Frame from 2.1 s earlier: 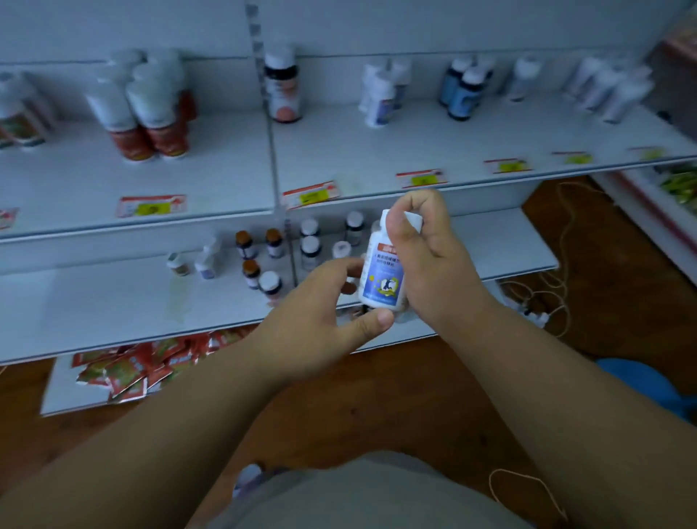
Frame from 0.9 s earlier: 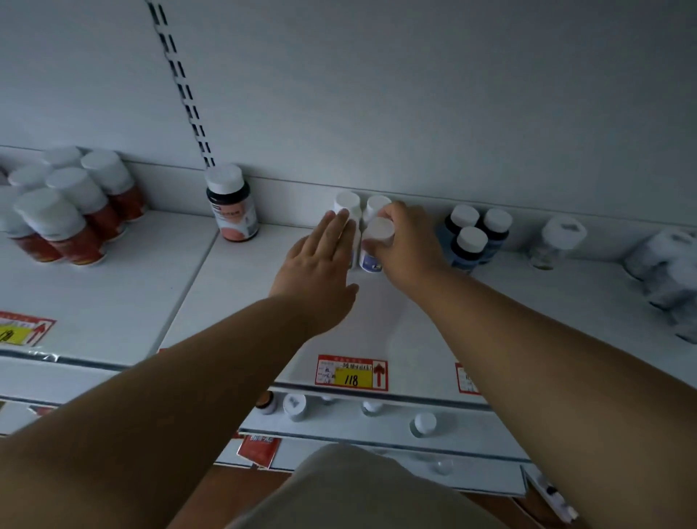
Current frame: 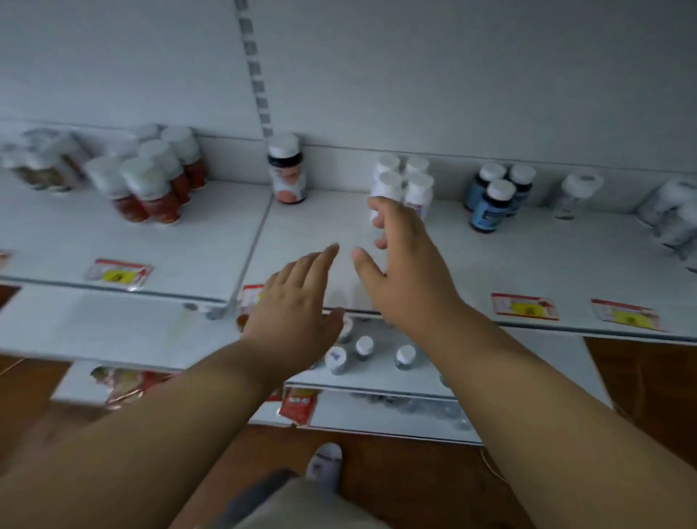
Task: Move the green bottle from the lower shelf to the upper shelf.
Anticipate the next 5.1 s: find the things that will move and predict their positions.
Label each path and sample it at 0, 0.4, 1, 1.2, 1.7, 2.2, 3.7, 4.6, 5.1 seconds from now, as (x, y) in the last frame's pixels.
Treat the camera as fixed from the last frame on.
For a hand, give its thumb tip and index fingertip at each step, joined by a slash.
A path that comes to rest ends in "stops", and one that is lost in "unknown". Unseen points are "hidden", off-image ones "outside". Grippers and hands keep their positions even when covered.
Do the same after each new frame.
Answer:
white bottle with orange and green label: (185, 300) (185, 300) (185, 300) (185, 300) (181, 297) (24, 367) outside outside outside
left hand: (343, 310)/(331, 245) (180, 432)/(187, 375) (66, 367)/(65, 332) (116, 343)/(106, 319) (151, 339)/(145, 320) outside/(12, 363) outside outside outside
right hand: (355, 252)/(369, 208) (173, 379)/(191, 348) (75, 349)/(89, 330) (138, 327)/(151, 308) (176, 305)/(179, 285) (14, 365)/(24, 347) outside outside outside

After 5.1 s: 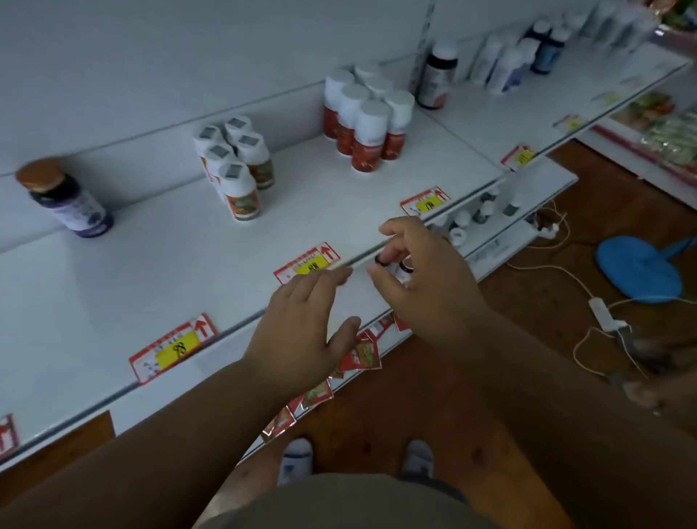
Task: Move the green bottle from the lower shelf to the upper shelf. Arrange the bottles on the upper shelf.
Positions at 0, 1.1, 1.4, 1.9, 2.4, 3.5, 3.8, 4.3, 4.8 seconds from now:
white bottle with blue label: hidden (335, 271) (335, 275) (476, 301) outside (600, 57) (541, 65) (544, 63) (570, 64)
left hand: (359, 318)/(349, 270) (328, 293)/(321, 275) (332, 282)/(325, 268) (455, 303)/(451, 305) outside (607, 100)/(572, 81) (543, 100)/(505, 81) (544, 99)/(507, 81) (611, 162)/(580, 149)
right hand: (367, 265)/(376, 228) (326, 281)/(340, 260) (334, 275)/(343, 263) (476, 283)/(480, 284) outside (600, 47)/(606, 30) (539, 62)/(545, 46) (547, 70)/(547, 51) (650, 85)/(642, 84)

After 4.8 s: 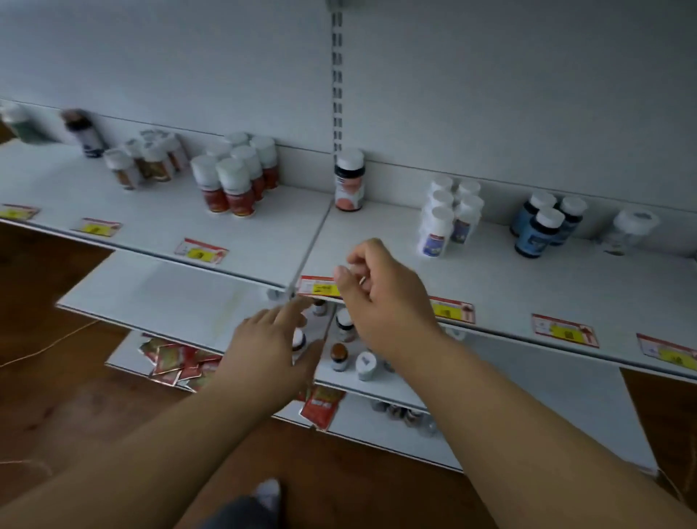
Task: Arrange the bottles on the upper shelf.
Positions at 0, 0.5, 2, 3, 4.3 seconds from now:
white bottle with blue label: (274, 293) (274, 293) (167, 351) (380, 374) (466, 239)
left hand: (322, 341)/(311, 303) (136, 347)/(142, 316) (136, 372)/(144, 344) (331, 434)/(353, 346) (449, 257)/(450, 208)
right hand: (336, 268)/(347, 265) (148, 324)/(158, 309) (145, 323)/(164, 325) (375, 343)/(382, 331) (458, 240)/(473, 216)

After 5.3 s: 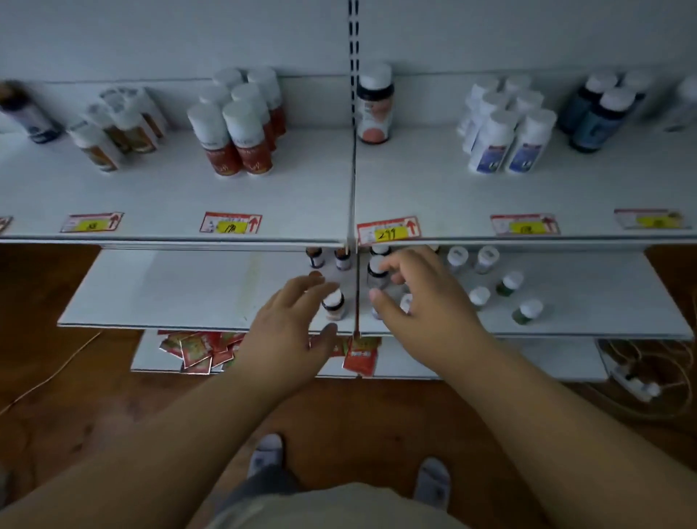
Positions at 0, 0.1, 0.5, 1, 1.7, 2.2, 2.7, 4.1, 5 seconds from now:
dark bottle with pink label and white cap: (333, 304) (333, 304) (333, 304) (331, 298) (306, 296) (292, 342) (311, 310) (412, 98) (406, 100)
left hand: (334, 327)/(335, 284) (307, 330)/(311, 286) (276, 337)/(282, 304) (311, 325)/(310, 302) (275, 311)/(281, 303) (262, 329)/(283, 317) (254, 301)/(296, 271) (378, 129)/(373, 74) (299, 223)/(309, 192)
right hand: (371, 290)/(375, 266) (336, 300)/(346, 275) (299, 333)/(320, 310) (322, 313)/(332, 285) (294, 305)/(305, 284) (296, 319)/(305, 313) (313, 253)/(307, 254) (409, 105)/(414, 70) (323, 179)/(338, 155)

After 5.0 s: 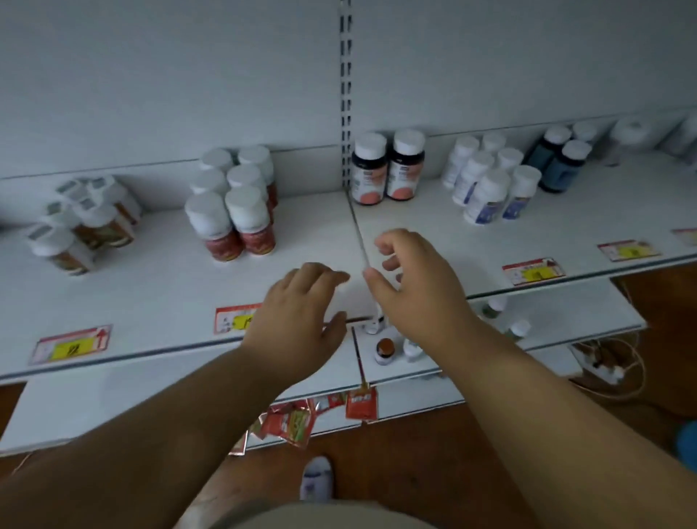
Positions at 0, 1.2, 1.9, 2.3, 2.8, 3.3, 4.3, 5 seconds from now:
purple bottle with orange cap: hidden (313, 333) (265, 467) (21, 484) outside outside outside outside
left hand: (341, 314)/(343, 277) (295, 361)/(295, 342) (220, 477)/(252, 424) outside/(13, 432) outside outside outside (144, 457)/(166, 397)
right hand: (365, 268)/(373, 240) (307, 344)/(316, 322) (270, 426)/(260, 424) outside outside outside outside (154, 426)/(173, 407)

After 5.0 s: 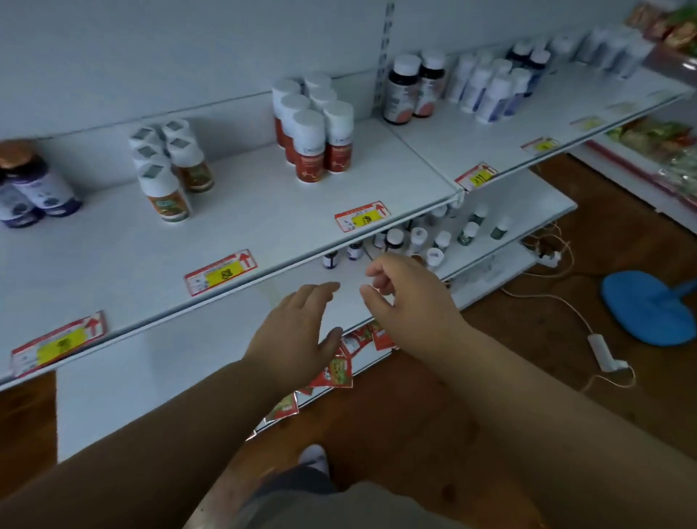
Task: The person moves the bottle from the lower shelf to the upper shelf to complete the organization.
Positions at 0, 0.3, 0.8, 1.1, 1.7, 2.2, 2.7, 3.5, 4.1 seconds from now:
purple bottle with orange cap: (330, 260) (330, 260) (330, 260) (328, 252) (384, 306) (468, 278) (219, 244) outside outside
left hand: (345, 327)/(339, 280) (356, 317)/(347, 285) (342, 287)/(333, 263) (326, 286)/(316, 262) (379, 310)/(374, 307) (484, 305)/(438, 293) (190, 288)/(206, 256) (17, 261)/outside (13, 262)/outside
right hand: (364, 284)/(367, 271) (372, 292)/(373, 266) (351, 269)/(354, 254) (323, 261)/(326, 239) (377, 285)/(378, 284) (449, 233)/(452, 237) (180, 162)/(180, 173) outside outside

